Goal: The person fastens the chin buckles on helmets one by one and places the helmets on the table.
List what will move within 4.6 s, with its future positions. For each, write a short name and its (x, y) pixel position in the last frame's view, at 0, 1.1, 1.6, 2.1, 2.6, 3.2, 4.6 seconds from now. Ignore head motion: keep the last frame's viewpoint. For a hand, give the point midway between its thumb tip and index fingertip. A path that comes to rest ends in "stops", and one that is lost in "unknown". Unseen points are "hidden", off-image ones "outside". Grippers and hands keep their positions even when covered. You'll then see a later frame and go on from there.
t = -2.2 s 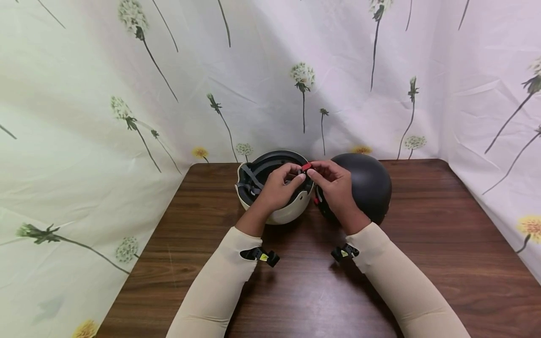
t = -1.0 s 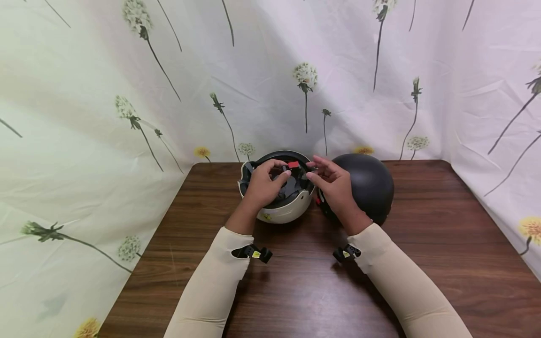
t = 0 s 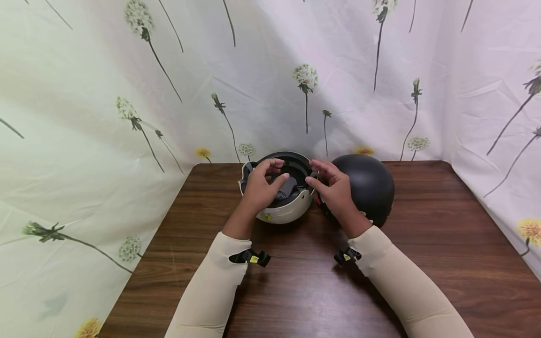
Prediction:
left hand: (274, 168) (255, 176) (244, 178) (243, 180) (243, 184) (244, 186) (261, 195)
right hand: (299, 170) (294, 179) (295, 180) (298, 179) (299, 182) (298, 180) (293, 174)

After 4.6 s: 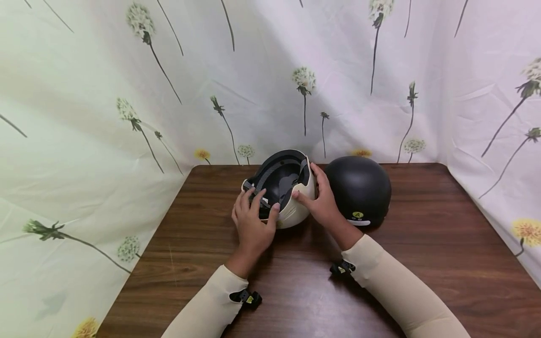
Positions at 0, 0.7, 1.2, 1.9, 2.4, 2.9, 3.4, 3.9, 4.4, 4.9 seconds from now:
left hand: (260, 196) (274, 204) (269, 202) (263, 200) (266, 189) (269, 181) (262, 179) (252, 177) (243, 177) (240, 177)
right hand: (292, 175) (291, 175) (290, 179) (293, 183) (293, 184) (292, 183) (291, 184) (296, 183) (295, 187) (291, 188)

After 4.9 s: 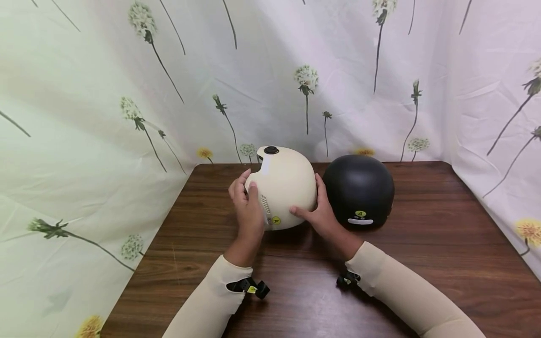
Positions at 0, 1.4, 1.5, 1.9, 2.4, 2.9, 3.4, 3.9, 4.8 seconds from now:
left hand: (243, 176) (264, 179) (263, 179) (260, 179) (252, 179) (250, 182) (254, 188) (254, 189) (250, 196)

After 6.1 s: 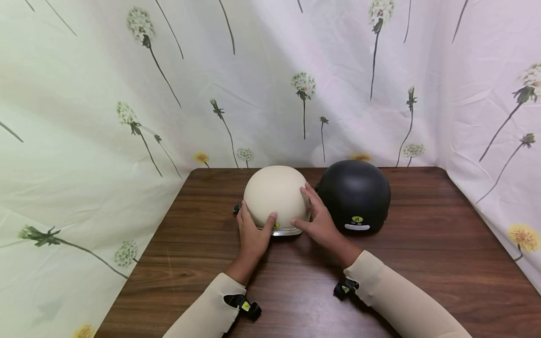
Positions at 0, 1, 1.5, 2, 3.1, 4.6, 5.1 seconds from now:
right hand: (285, 203) (286, 203) (287, 203) (289, 200) (320, 195) (369, 195) (372, 194)

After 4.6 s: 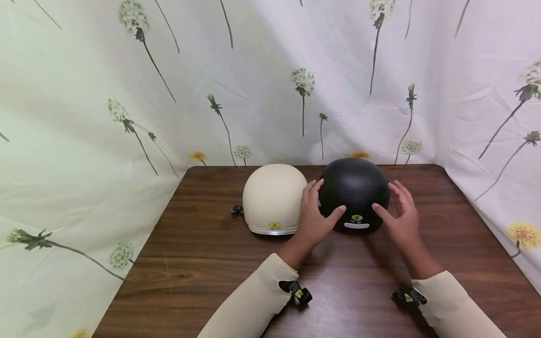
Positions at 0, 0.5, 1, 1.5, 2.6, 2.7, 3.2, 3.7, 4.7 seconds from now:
left hand: (321, 192) (324, 192) (326, 195) (325, 198) (326, 200) (327, 201) (326, 200) (329, 201) (333, 201)

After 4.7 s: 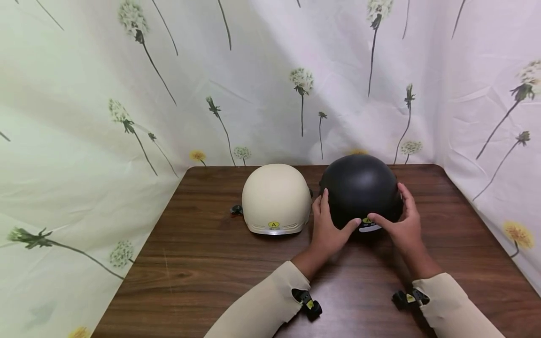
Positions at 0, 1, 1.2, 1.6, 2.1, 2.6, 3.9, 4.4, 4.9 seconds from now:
right hand: (375, 197) (373, 202) (371, 203) (371, 203) (371, 205) (372, 203) (363, 209) (357, 212) (354, 213)

